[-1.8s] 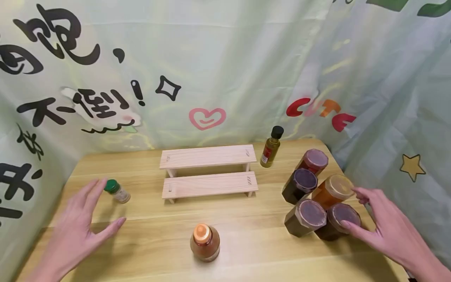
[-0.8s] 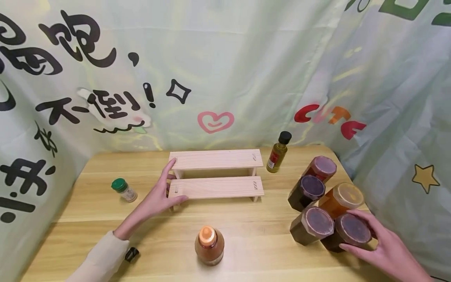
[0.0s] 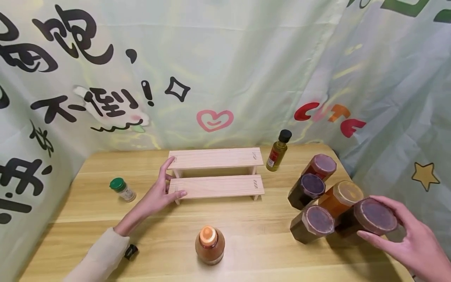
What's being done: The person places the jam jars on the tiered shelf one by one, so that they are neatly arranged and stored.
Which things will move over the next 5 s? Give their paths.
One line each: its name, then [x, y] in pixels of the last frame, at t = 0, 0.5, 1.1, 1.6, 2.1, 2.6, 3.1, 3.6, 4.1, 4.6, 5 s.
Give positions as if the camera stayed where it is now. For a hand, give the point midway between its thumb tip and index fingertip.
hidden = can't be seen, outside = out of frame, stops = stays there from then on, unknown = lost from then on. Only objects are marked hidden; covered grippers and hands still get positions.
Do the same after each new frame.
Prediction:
dark jam jar with magenta label: [366, 219] [382, 195] [340, 162] [292, 146] [250, 137] [220, 143] [202, 145] [196, 145] stops
right hand: [371, 216] [391, 188] [347, 155] [296, 138] [249, 129] [218, 137] [201, 138] [195, 137] [195, 137] [205, 130] [224, 132]

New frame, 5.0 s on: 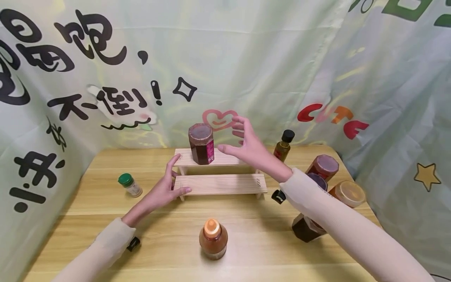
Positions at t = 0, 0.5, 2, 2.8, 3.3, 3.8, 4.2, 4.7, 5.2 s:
dark jam jar with pale lid and white label: [310, 226] [310, 226] [310, 226] [317, 222] [314, 220] [306, 214] [298, 198] [284, 181] [269, 163]
right hand: [228, 131] [258, 139] [329, 214] [321, 223] [319, 221] [312, 213] [306, 197] [292, 178] [279, 159]

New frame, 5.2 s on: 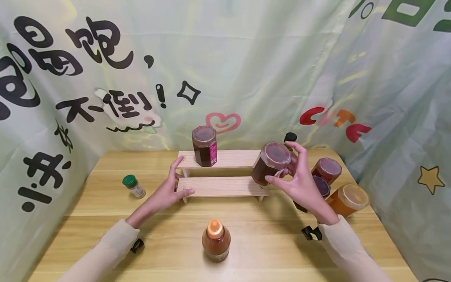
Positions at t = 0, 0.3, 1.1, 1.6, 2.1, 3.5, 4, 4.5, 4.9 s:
dark jam jar with pale lid and white label: [271, 164] [262, 158] [246, 144] stops
right hand: [282, 161] [271, 155] [253, 139] [251, 140] [251, 141] [310, 152] [347, 163] [370, 179] [367, 188]

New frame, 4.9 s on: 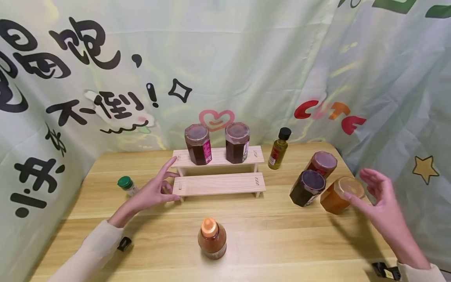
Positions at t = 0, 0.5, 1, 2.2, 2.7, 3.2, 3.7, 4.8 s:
orange jam jar: [342, 195] [343, 195] [342, 195] [350, 188] [355, 178] [339, 172] [308, 171] [249, 174]
right hand: [362, 181] [353, 191] [353, 190] [365, 185] [368, 174] [353, 167] [318, 167] [255, 172]

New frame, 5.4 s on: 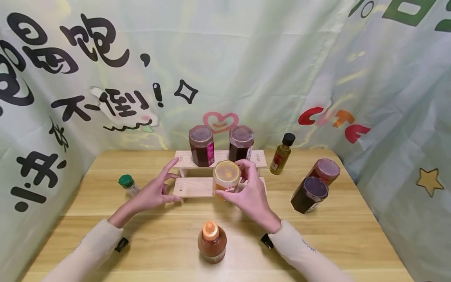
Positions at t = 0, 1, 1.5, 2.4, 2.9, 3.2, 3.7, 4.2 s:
orange jam jar: [226, 180] [198, 178] [193, 178] [190, 175] stops
right hand: [231, 179] [199, 177] [196, 177] [196, 176] [220, 178] [237, 177] [279, 175] [313, 183]

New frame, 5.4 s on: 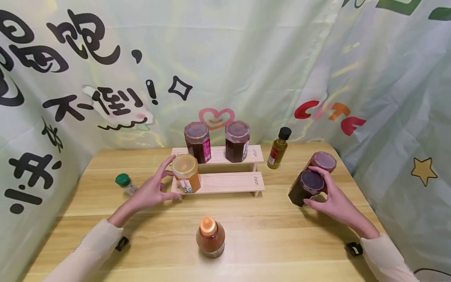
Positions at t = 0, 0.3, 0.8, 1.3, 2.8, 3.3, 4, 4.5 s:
blackish purple jam jar: [306, 188] [306, 189] [303, 191] [299, 189] [249, 180] [230, 178] [219, 175] [216, 172]
right hand: [311, 185] [312, 187] [308, 189] [304, 186] [252, 178] [232, 177] [223, 174] [226, 178]

